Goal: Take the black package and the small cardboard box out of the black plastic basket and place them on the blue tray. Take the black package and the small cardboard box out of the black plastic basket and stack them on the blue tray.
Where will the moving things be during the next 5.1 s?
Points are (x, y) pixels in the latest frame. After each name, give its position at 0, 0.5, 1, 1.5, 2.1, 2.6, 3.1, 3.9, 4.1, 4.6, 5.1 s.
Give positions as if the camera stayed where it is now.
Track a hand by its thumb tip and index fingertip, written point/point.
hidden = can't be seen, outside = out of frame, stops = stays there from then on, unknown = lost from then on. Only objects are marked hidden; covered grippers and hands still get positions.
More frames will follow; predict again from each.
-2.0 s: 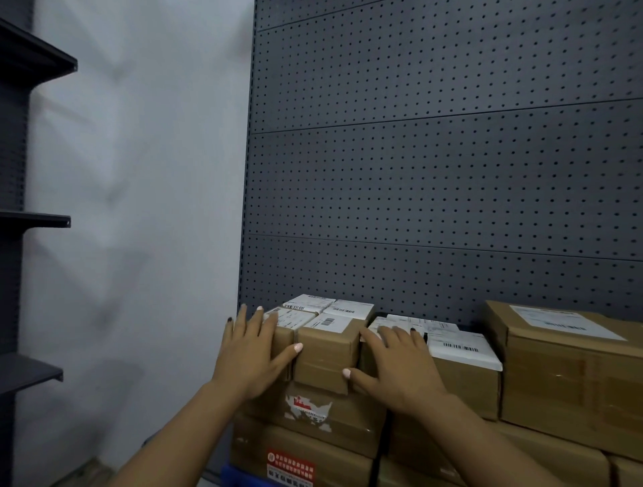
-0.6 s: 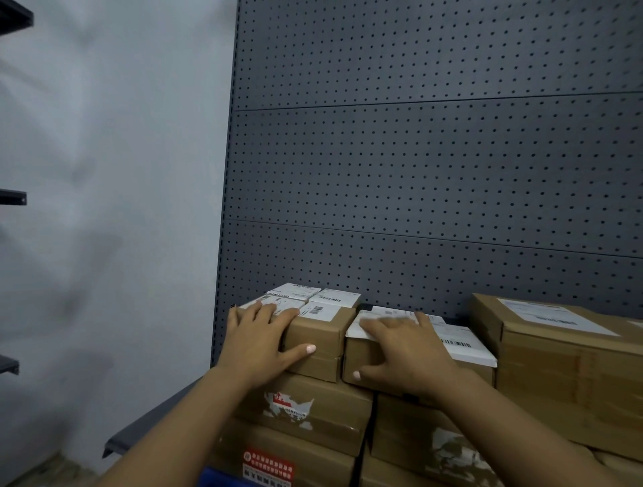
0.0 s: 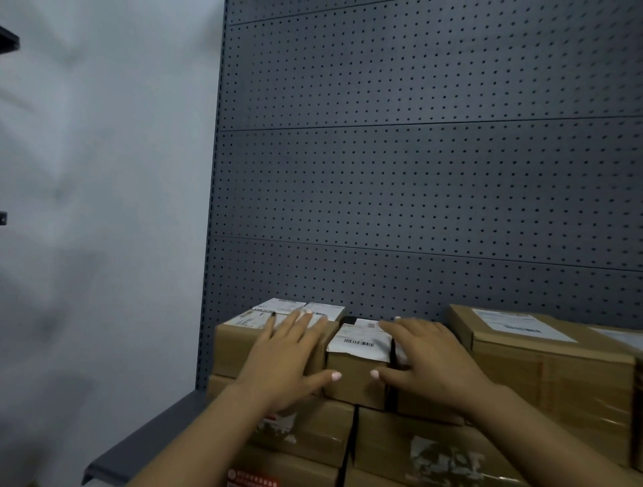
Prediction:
left hand: (341, 369)/(328, 308) (371, 376)/(363, 330) (400, 371)/(384, 312) outside unknown
right hand: (368, 367)/(373, 312) (404, 385)/(399, 339) (412, 385)/(403, 326) outside unknown

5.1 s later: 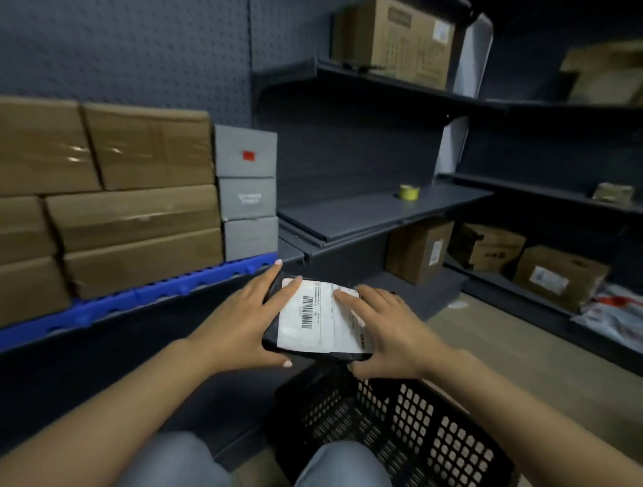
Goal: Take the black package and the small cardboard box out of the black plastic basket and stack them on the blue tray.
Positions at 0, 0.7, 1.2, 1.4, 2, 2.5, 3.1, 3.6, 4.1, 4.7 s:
black plastic package with white label: (320, 318) (60, 172) outside outside outside outside outside outside outside outside
left hand: (295, 362)/(301, 272) (6, 238)/outside outside outside outside outside outside outside outside outside
right hand: (348, 366)/(338, 286) (108, 214)/(80, 128) outside outside outside outside outside outside outside outside

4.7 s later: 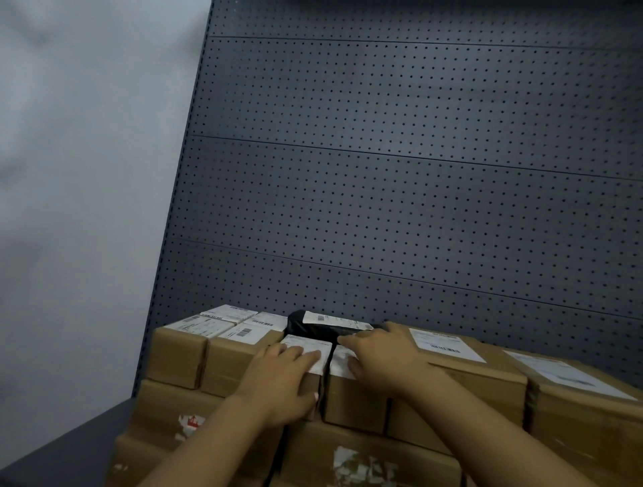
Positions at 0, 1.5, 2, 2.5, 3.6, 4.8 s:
left hand: (319, 388)/(323, 341) (361, 393)/(358, 332) (502, 402)/(492, 333) (496, 394)/(498, 355) (351, 415)/(341, 348) (347, 417)/(347, 353)
right hand: (350, 352)/(339, 332) (430, 374)/(441, 327) (565, 427)/(560, 375) (571, 425)/(563, 379) (410, 407)/(406, 343) (397, 393)/(403, 340)

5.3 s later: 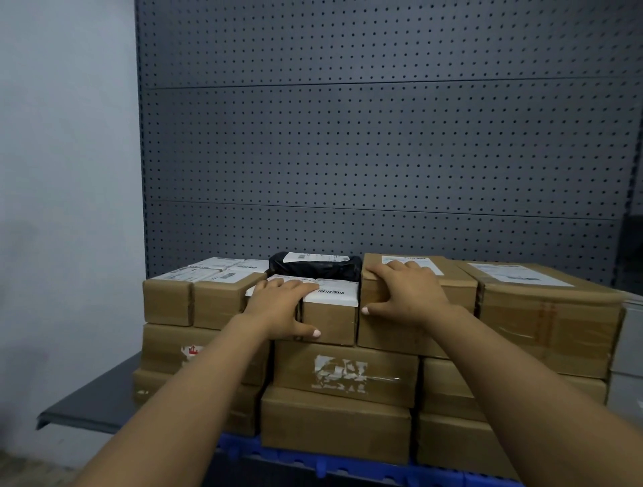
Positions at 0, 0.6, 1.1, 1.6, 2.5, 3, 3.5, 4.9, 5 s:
left hand: (321, 331)/(318, 280) (319, 318)/(310, 267) (255, 315)/(240, 263) (243, 314)/(233, 273) (224, 308)/(212, 265) (219, 307)/(208, 278) (222, 307)/(200, 259) (195, 393)/(141, 341) (193, 393)/(137, 341)
right hand: (360, 303)/(366, 262) (361, 302)/(368, 255) (277, 310)/(283, 269) (276, 313)/(288, 277) (275, 313)/(288, 276) (276, 311)/(288, 276) (276, 314)/(288, 278) (229, 443)/(239, 410) (226, 450)/(237, 423)

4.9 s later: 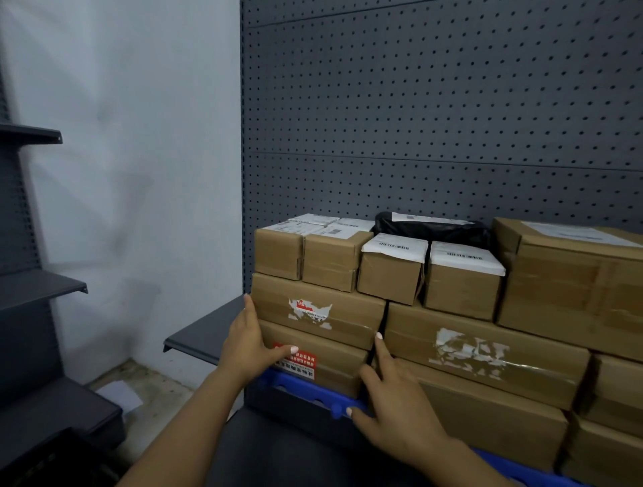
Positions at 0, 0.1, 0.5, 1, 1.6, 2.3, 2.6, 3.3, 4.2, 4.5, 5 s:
left hand: (302, 348)/(249, 289) (299, 347)/(247, 289) (290, 345)/(243, 289) (298, 353)/(249, 300) (423, 390)/(393, 318) (441, 394)/(404, 342) (433, 388)/(407, 350) (409, 377)/(396, 360) (415, 397)/(418, 331) (424, 414)/(428, 361) (459, 423)/(460, 356)
right hand: (344, 406)/(350, 374) (342, 413)/(349, 387) (345, 426)/(356, 401) (361, 424)/(364, 399) (515, 464)/(504, 416) (546, 469)/(544, 428) (540, 466)/(553, 450) (542, 484)/(561, 472) outside/(528, 404) (542, 484)/(519, 410) (613, 475)/(596, 403)

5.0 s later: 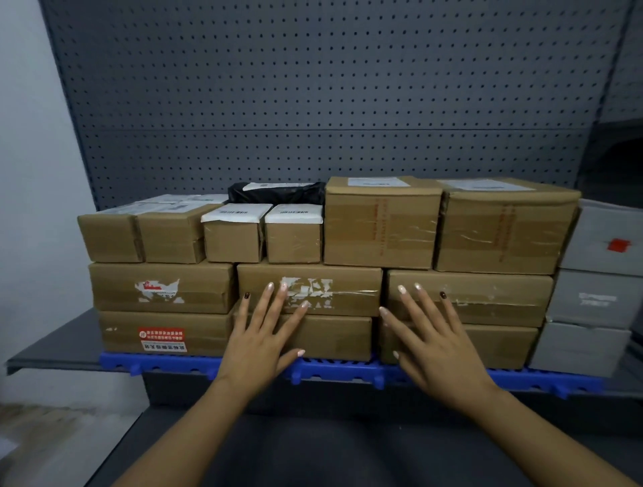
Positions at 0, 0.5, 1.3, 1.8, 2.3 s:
left hand: (303, 349)/(299, 296) (383, 344)/(379, 283) (477, 370)/(492, 311) (526, 309)/(530, 248) (523, 255)/(523, 191)
right hand: (397, 350)/(387, 305) (441, 346)/(442, 287) (585, 373)/outside (618, 314)/outside (605, 263)/outside

